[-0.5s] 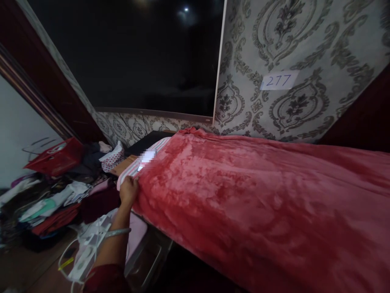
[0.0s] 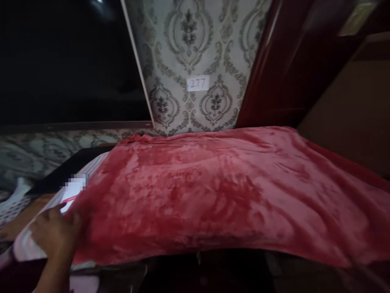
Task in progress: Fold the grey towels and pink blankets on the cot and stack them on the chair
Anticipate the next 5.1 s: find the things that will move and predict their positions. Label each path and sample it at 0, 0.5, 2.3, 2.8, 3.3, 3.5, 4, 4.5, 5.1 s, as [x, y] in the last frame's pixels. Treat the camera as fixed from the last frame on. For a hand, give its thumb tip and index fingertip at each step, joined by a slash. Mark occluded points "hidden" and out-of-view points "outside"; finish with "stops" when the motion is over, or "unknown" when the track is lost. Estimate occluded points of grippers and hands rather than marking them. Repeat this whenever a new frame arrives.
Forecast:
pink fleece blanket: [213, 194] [217, 170] [219, 172] [219, 176] [226, 179] [229, 180] [237, 171] [231, 170] [231, 169]
left hand: [76, 205]/[68, 203] [196, 158]/[192, 151] [206, 163]/[203, 156] [208, 164]/[205, 156] [211, 159]/[206, 156] [219, 159]/[213, 151] [234, 152]/[231, 157] [230, 154]/[230, 158] [231, 154]/[229, 159]

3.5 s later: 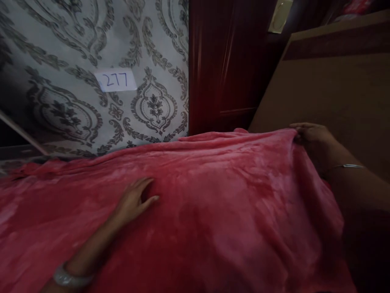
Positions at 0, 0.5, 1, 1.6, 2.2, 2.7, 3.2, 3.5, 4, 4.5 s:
pink fleece blanket: [186, 208] [185, 204] [182, 200] [181, 199] [174, 222] [163, 223] [158, 225] [155, 230] [146, 246] [145, 243]
left hand: [157, 195]/[154, 180] [177, 180]/[177, 186] [175, 182]/[176, 187] [176, 181]/[175, 187] [180, 188]/[181, 188] [9, 251]/[26, 246] outside/[4, 256] outside outside outside
right hand: [294, 133]/[286, 127] [293, 132]/[289, 127] [269, 151]/[266, 145] [268, 152]/[263, 151] [195, 187]/[192, 186] [196, 192]/[197, 191] [196, 194]/[197, 192] [194, 194]/[194, 191] [200, 186]/[197, 185] [199, 182]/[197, 183]

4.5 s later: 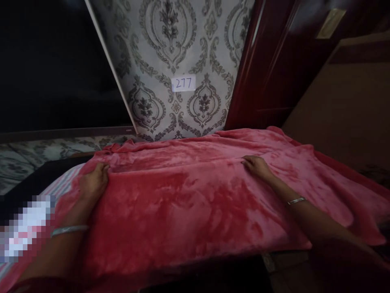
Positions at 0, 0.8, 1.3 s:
pink fleece blanket: [207, 194] [207, 193] [213, 188]
left hand: [106, 167]/[105, 166] [106, 168]/[105, 166] [118, 176]/[120, 176]
right hand: [243, 161]/[239, 162] [221, 166]/[216, 167] [220, 177]/[221, 174]

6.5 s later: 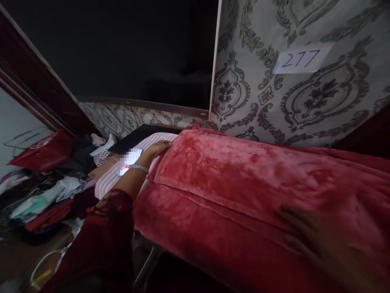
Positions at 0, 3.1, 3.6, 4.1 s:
pink fleece blanket: [289, 208] [295, 232] [286, 209] [284, 194]
left hand: [175, 146]/[173, 146] [136, 200]/[139, 185] [168, 153]/[165, 153] [178, 138]/[177, 140]

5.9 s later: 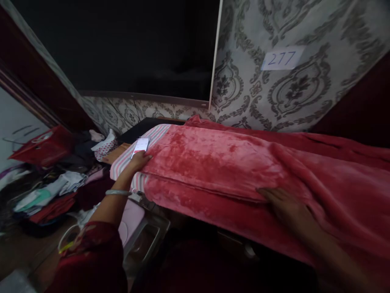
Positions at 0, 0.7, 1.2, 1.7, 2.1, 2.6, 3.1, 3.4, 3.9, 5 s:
pink fleece blanket: [286, 186] [251, 166] [281, 167] [294, 168] [294, 166] [292, 166] [291, 164] [314, 159] [309, 171] [282, 163]
left hand: [152, 157]/[149, 157] [235, 147]/[237, 141] [268, 149]/[265, 142] [272, 148]/[267, 142] [272, 148]/[268, 142] [271, 148]/[267, 142] [263, 149]/[262, 143] [270, 148]/[267, 139] [374, 188]/[347, 175] unknown
right hand: [274, 200]/[256, 190] [283, 202]/[272, 188] outside [383, 237]/[373, 220] outside unknown

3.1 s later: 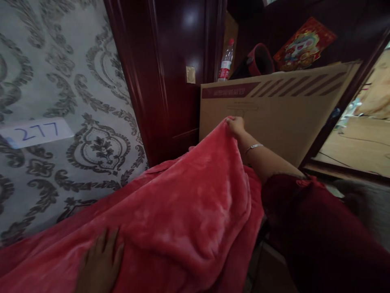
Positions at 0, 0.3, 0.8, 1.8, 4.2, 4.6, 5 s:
pink fleece blanket: [155, 228] [155, 226] [145, 276] outside [182, 218] [173, 220] [182, 217]
left hand: [118, 243]/[117, 228] [119, 240]/[117, 223] [182, 253]/[174, 232] unknown
right hand: [227, 118]/[226, 124] [218, 124]/[215, 126] [177, 273]/[168, 261] [232, 211]/[231, 214] [262, 170]/[261, 165] [262, 175]/[263, 172] [264, 175]/[264, 172]

